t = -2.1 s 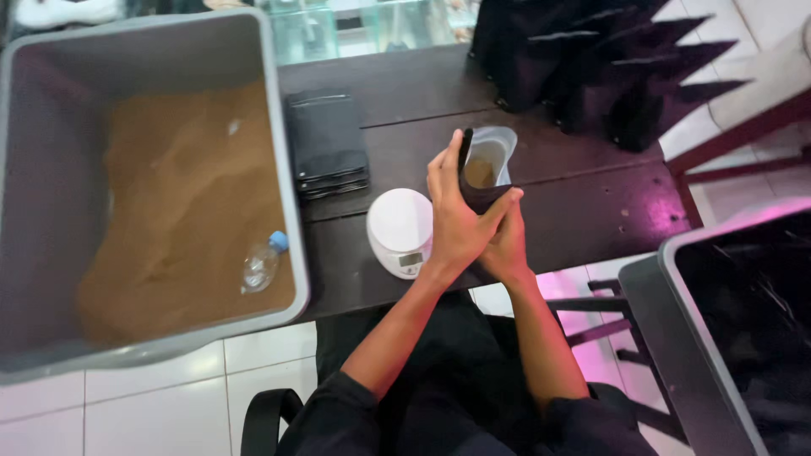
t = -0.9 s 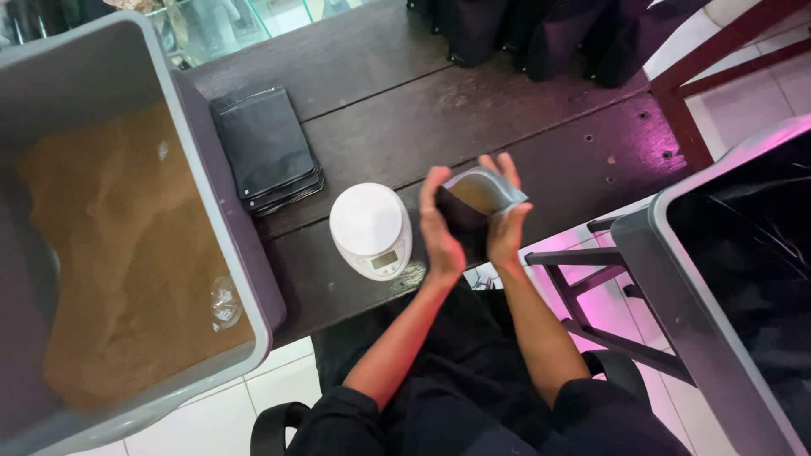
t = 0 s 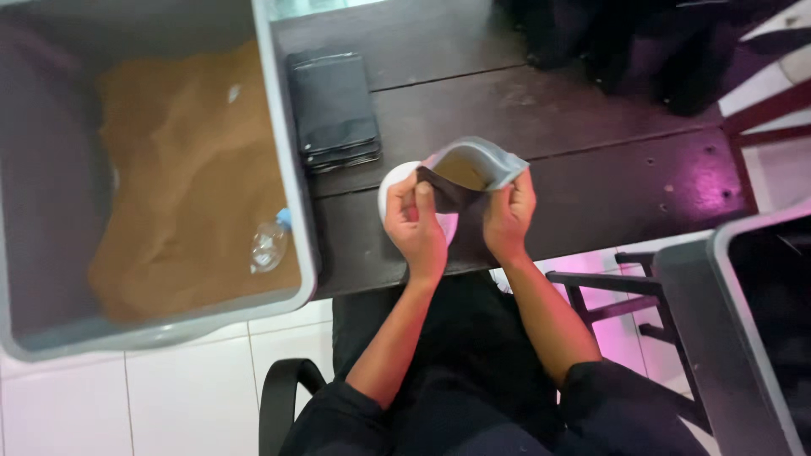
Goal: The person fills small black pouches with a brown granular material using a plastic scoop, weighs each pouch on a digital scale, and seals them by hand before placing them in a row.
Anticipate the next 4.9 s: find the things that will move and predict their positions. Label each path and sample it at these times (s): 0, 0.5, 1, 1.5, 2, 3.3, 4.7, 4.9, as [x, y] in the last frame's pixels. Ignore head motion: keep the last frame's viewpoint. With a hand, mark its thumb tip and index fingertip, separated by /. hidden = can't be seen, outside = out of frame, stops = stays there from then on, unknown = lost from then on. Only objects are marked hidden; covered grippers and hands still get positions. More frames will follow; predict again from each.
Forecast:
black pouch filled with brown granules: [466, 181] [431, 180] [434, 177] [432, 178] [429, 178] [332, 156] [392, 156] [423, 164]
left hand: [422, 190]/[420, 184] [392, 193]/[391, 184] [346, 180]/[354, 176] [361, 180]/[367, 174] [370, 202]/[364, 184] [328, 184]/[317, 172] [358, 185]/[360, 168] [383, 179]/[386, 162]
right hand: [505, 171]/[492, 169] [473, 172]/[451, 170] [490, 136]/[475, 135] [473, 142]/[465, 139] [484, 192]/[468, 170] [363, 179]/[364, 122] [406, 204]/[410, 156] [422, 204]/[435, 158]

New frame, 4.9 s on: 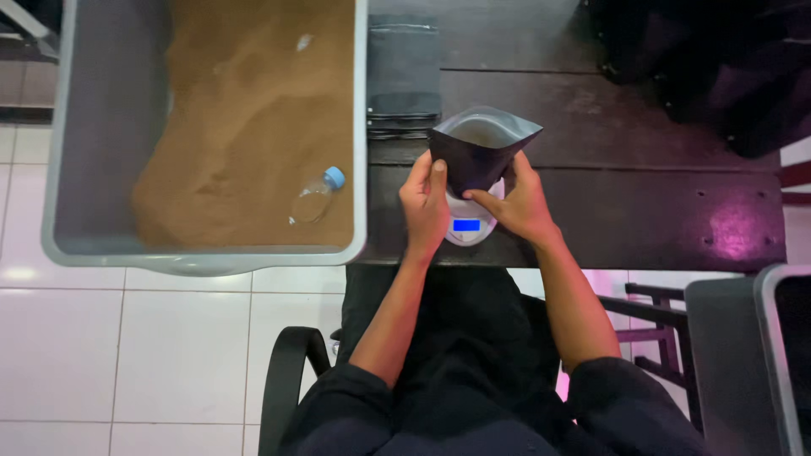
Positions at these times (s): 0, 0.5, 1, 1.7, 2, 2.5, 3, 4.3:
black pouch filled with brown granules: [479, 153] [482, 164] [482, 164] [481, 163] [477, 163] [431, 150] [402, 142] [441, 137]
left hand: [439, 161]/[445, 144] [398, 164]/[414, 141] [380, 159]/[395, 145] [444, 177]/[442, 165] [438, 173]/[437, 168] [422, 174]/[408, 168] [406, 173]/[386, 151] [415, 180]/[422, 169]
right hand: [468, 194]/[491, 150] [527, 170]/[513, 146] [530, 163]/[516, 148] [503, 175]/[505, 174] [511, 173]/[510, 176] [460, 201]/[500, 141] [444, 177]/[459, 95] [457, 198]/[479, 142]

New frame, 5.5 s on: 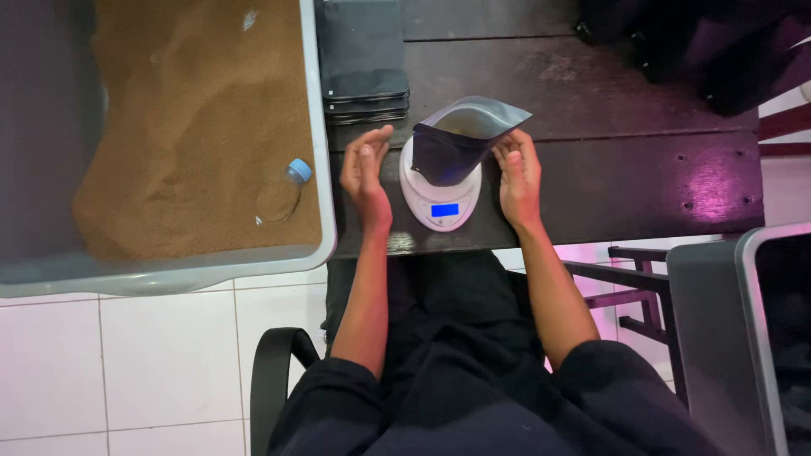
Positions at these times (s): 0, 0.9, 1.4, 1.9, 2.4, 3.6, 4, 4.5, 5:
black pouch filled with brown granules: [459, 143] [458, 140] [519, 148] [554, 170] [546, 182] [561, 186] [558, 187] stops
left hand: [366, 147]/[381, 132] [422, 158]/[412, 138] [488, 150]/[488, 144] [528, 165]/[526, 158] [523, 166]/[532, 155] [574, 180]/[571, 176] [569, 178]/[567, 171] [557, 176]/[562, 167] [549, 173]/[550, 167]
right hand: [515, 151]/[502, 127] [490, 161]/[499, 141] [544, 153]/[553, 154] [581, 179]/[583, 181] [589, 180]/[592, 179] [571, 180]/[582, 180] [583, 183]/[590, 178] [588, 185]/[595, 183] [590, 192]/[598, 185]

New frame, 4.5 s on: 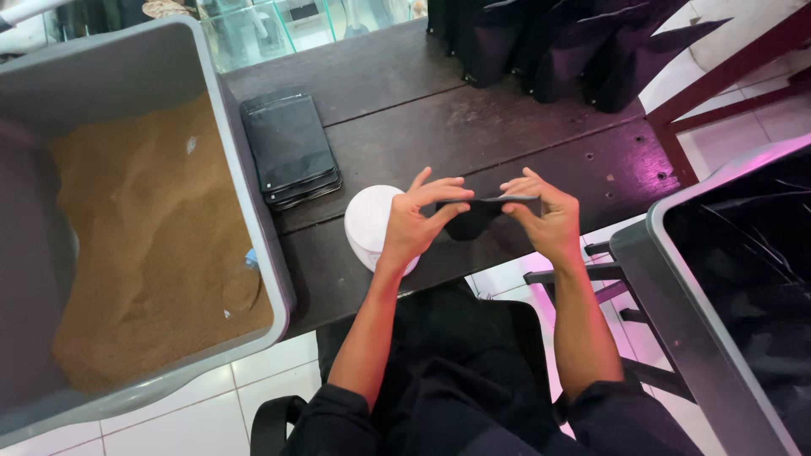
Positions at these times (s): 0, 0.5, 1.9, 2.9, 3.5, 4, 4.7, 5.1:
black pouch filled with brown granules: [479, 213] [478, 214] [483, 218] [483, 90] [479, 93] [486, 84] [496, 76] [497, 78]
sealed black stand-up pouch: [566, 62] [566, 62] [566, 62] [566, 62] [566, 62] [566, 62] [555, 60] [547, 65]
left hand: [468, 205]/[469, 197] [462, 204]/[460, 199] [485, 233]/[469, 196] [497, 97]/[476, 73] [489, 96]/[463, 76] [498, 95]/[474, 72] [511, 85]/[479, 56] [510, 89]/[479, 67]
right hand: [502, 204]/[509, 200] [505, 209]/[512, 201] [474, 242]/[484, 193] [487, 108]/[520, 72] [505, 103]/[515, 91] [512, 97]/[520, 93] [522, 94]/[580, 64] [525, 93]/[568, 63]

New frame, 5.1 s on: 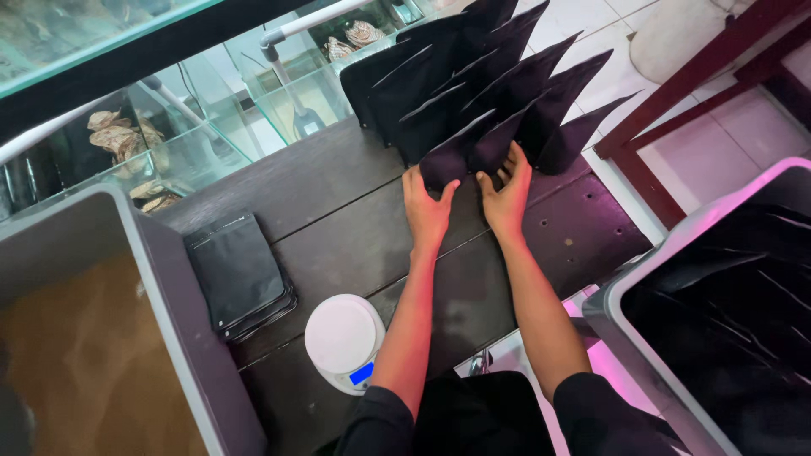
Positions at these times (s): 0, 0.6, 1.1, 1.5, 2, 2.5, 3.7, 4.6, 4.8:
empty black pouch with clear side: [236, 270] [236, 270] [236, 270] [236, 270] [236, 270] [236, 270] [245, 279] [275, 326] [272, 328]
left hand: [461, 179]/[425, 161] [465, 181]/[429, 157] [467, 181]/[431, 157] [464, 203]/[426, 174] [454, 247]/[428, 217] [346, 291]/[322, 272] [254, 373]/[224, 361] [307, 377]/[283, 347] [304, 389]/[285, 351]
right hand: [479, 173]/[515, 141] [530, 164]/[611, 133] [540, 163]/[608, 137] [507, 211]/[547, 181] [451, 250]/[478, 215] [347, 290]/[346, 253] [264, 282]/[263, 280] [293, 432]/[280, 368] [298, 433]/[284, 368]

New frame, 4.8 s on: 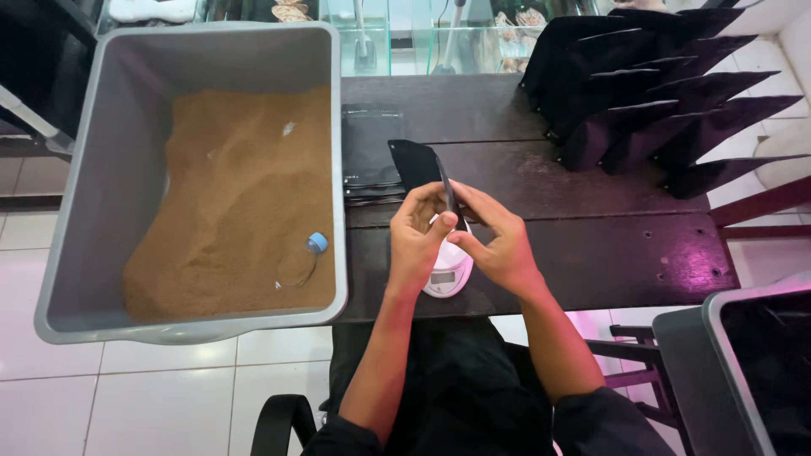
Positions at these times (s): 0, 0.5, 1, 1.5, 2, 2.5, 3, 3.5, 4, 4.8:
empty black pouch with clear side: [426, 174] [423, 172] [421, 179] [428, 180] [437, 151] [463, 169] [470, 171] [479, 167] [471, 156] [451, 172]
left hand: [455, 212]/[444, 184] [454, 207]/[444, 170] [459, 216]/[441, 181] [449, 214]/[442, 170] [490, 224]/[483, 158] [410, 148]/[389, 127] [407, 152]/[404, 150] [390, 152]/[409, 167] [401, 154]/[405, 155] [366, 155]/[392, 145]
right hand: [444, 236]/[454, 185] [468, 209]/[462, 190] [470, 218]/[462, 211] [491, 188]/[491, 197] [488, 222]/[480, 211] [478, 224]/[477, 199] [485, 220]/[480, 205] [538, 195]/[503, 185] [498, 224]/[504, 182] [504, 192]/[509, 202]

